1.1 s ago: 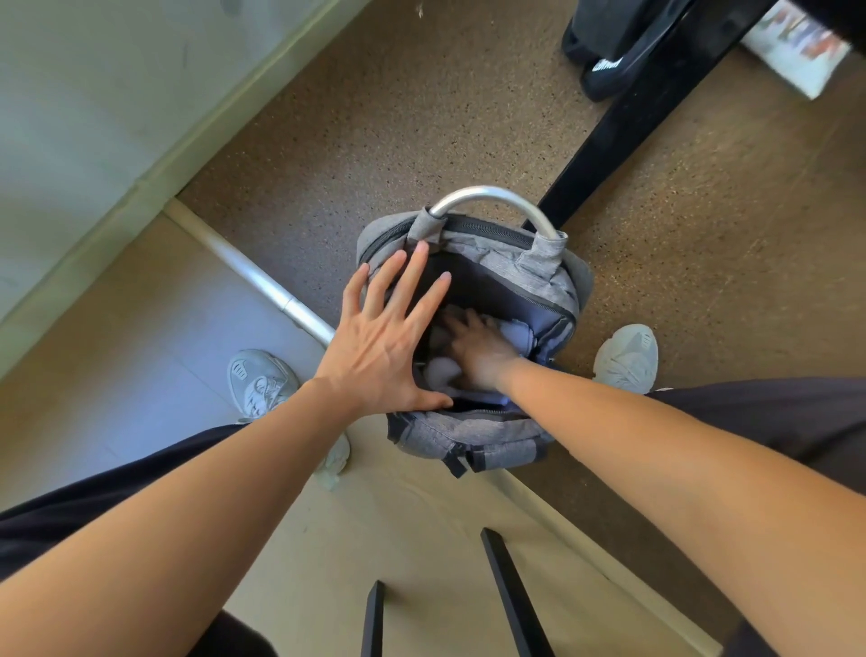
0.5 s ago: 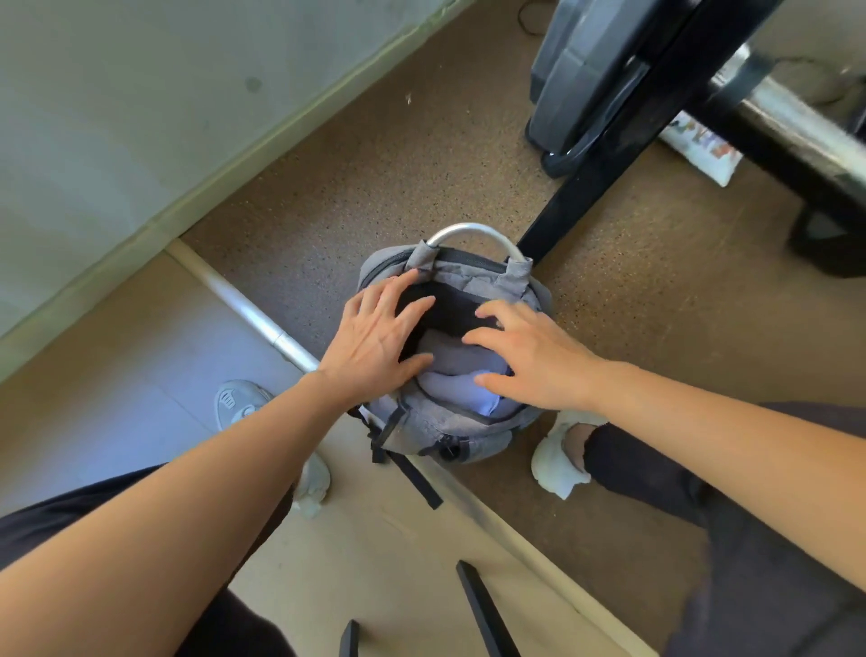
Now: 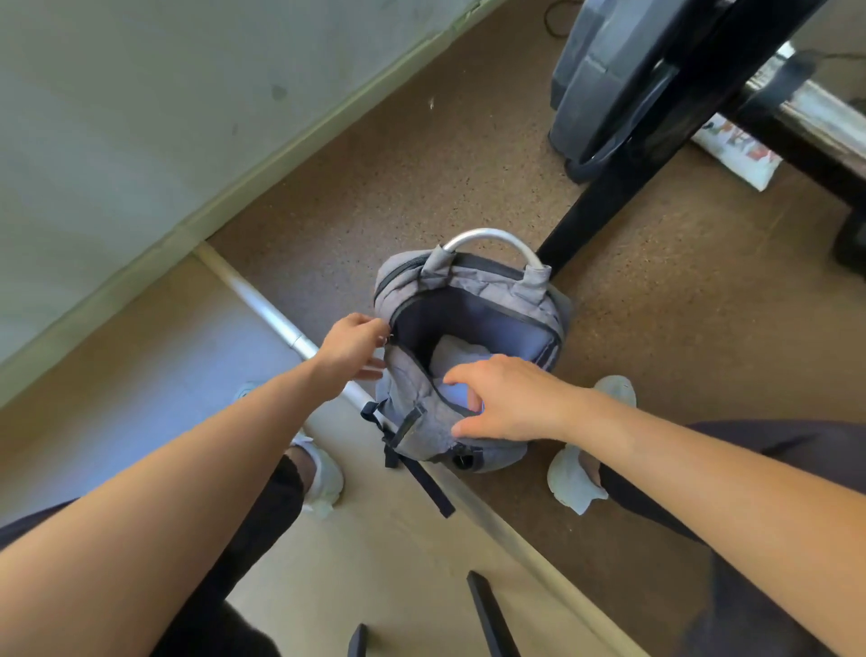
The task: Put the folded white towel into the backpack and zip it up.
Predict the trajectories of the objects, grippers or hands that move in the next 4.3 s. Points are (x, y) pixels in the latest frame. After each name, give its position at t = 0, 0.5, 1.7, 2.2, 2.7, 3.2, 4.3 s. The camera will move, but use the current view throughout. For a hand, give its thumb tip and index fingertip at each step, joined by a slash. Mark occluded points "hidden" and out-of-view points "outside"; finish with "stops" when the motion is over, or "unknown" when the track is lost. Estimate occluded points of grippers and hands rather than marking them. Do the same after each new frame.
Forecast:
left hand: (387, 329)/(386, 334) (398, 310)/(388, 319) (381, 325)/(375, 352) (387, 324)/(381, 355) (427, 294)/(421, 333) (417, 310)/(403, 339) (392, 320)/(387, 312)
right hand: (448, 428)/(443, 382) (480, 353)/(486, 351) (471, 367)/(478, 362) (483, 337)/(485, 337) (479, 338)/(477, 331) (418, 338)/(421, 320) (559, 331)/(565, 320)

